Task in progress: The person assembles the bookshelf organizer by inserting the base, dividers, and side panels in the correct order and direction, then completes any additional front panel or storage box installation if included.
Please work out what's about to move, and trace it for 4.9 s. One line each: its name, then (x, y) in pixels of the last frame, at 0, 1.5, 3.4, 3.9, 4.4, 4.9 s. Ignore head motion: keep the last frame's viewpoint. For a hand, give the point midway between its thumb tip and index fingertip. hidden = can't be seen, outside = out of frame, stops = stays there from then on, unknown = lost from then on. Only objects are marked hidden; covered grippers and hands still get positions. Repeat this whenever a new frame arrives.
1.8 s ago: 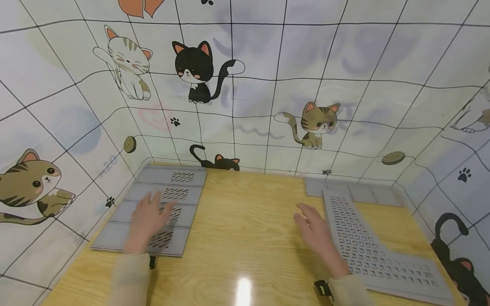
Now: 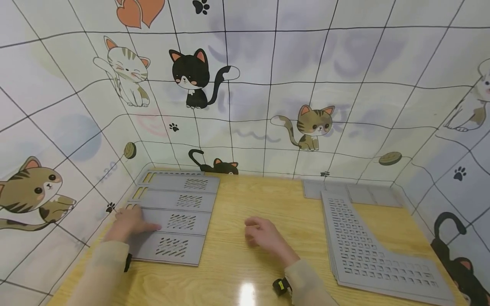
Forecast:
gray grooved base panel: (171, 212) (232, 214) (227, 212) (227, 213) (230, 217) (232, 221)
gray perforated L-shaped divider: (358, 247) (358, 247) (358, 247) (353, 245) (359, 220) (350, 207)
left hand: (151, 219) (213, 224) (208, 225) (210, 229) (211, 234) (210, 233)
right hand: (248, 227) (275, 226) (375, 250) (382, 254) (389, 232) (379, 219)

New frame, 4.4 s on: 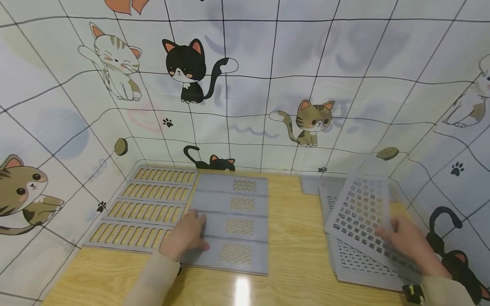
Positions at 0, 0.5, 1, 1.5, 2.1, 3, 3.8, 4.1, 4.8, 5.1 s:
gray grooved base panel: (228, 216) (231, 220) (230, 221) (232, 229) (234, 233) stops
gray perforated L-shaped divider: (364, 218) (355, 206) (350, 209) (335, 182) (304, 175) (296, 174) (288, 171) stops
left hand: (209, 233) (208, 233) (214, 198) (218, 207) (219, 213) (219, 212) (220, 211) stops
right hand: (387, 228) (378, 215) (375, 217) (356, 204) (328, 187) (319, 183) (346, 185) (345, 185) (343, 182) (341, 181)

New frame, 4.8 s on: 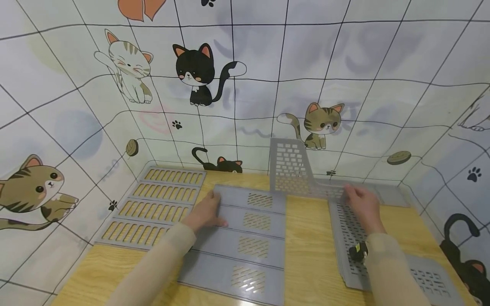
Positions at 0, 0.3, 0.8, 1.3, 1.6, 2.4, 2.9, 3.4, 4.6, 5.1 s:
gray perforated L-shaped divider: (293, 173) (293, 174) (266, 171) (266, 172) (265, 172) (260, 170) (245, 168) (239, 167) (236, 163) (236, 163)
gray perforated L-shaped divider: (355, 240) (355, 240) (355, 240) (355, 240) (355, 240) (355, 240) (355, 240) (355, 240) (355, 240) (345, 224)
right hand: (352, 186) (350, 184) (318, 185) (319, 187) (319, 186) (314, 186) (301, 187) (295, 186) (385, 252) unknown

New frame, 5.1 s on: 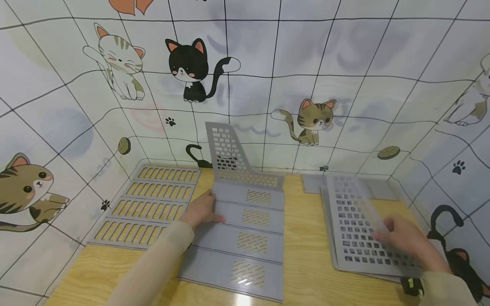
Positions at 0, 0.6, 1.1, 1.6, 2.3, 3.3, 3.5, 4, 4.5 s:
gray perforated L-shaped divider: (345, 220) (324, 193) (311, 189) (307, 189) (290, 187) (289, 189) (289, 190) (287, 187) (285, 187)
left hand: (222, 208) (217, 211) (212, 212) (212, 214) stops

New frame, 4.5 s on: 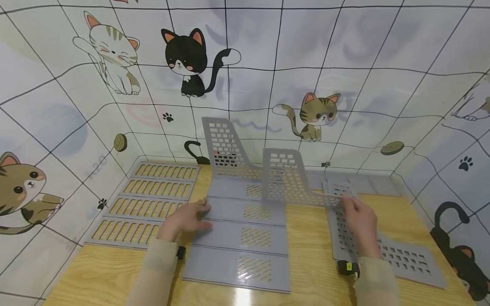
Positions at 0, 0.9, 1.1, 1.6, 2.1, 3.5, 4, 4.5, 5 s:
gray grooved base panel: (242, 224) (250, 227) (251, 228) (251, 228) (251, 228) (252, 226) (252, 224) (252, 220) (250, 217)
gray perforated L-shaped divider: (287, 184) (266, 183) (262, 182) (254, 183) (250, 182) (235, 178) (235, 171) stops
gray perforated L-shaped divider: (348, 238) (348, 238) (348, 238) (348, 238) (348, 238) (348, 238) (348, 238) (364, 238) (362, 231)
left hand: (213, 216) (211, 218) (212, 217) (212, 217) (213, 217) (218, 219) (218, 225) (218, 220) (215, 216)

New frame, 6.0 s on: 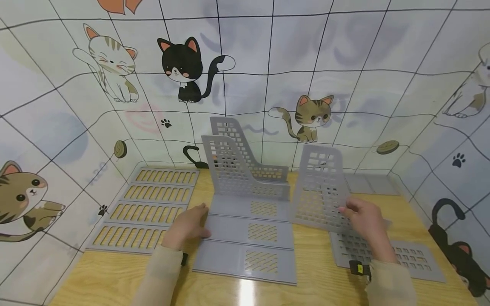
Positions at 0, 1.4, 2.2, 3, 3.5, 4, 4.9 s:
gray perforated L-shaped divider: (321, 198) (301, 203) (301, 203) (293, 201) (271, 198) (251, 196) (234, 194)
right hand: (346, 211) (336, 208) (357, 213) (350, 211) (327, 213) (311, 212) (296, 212)

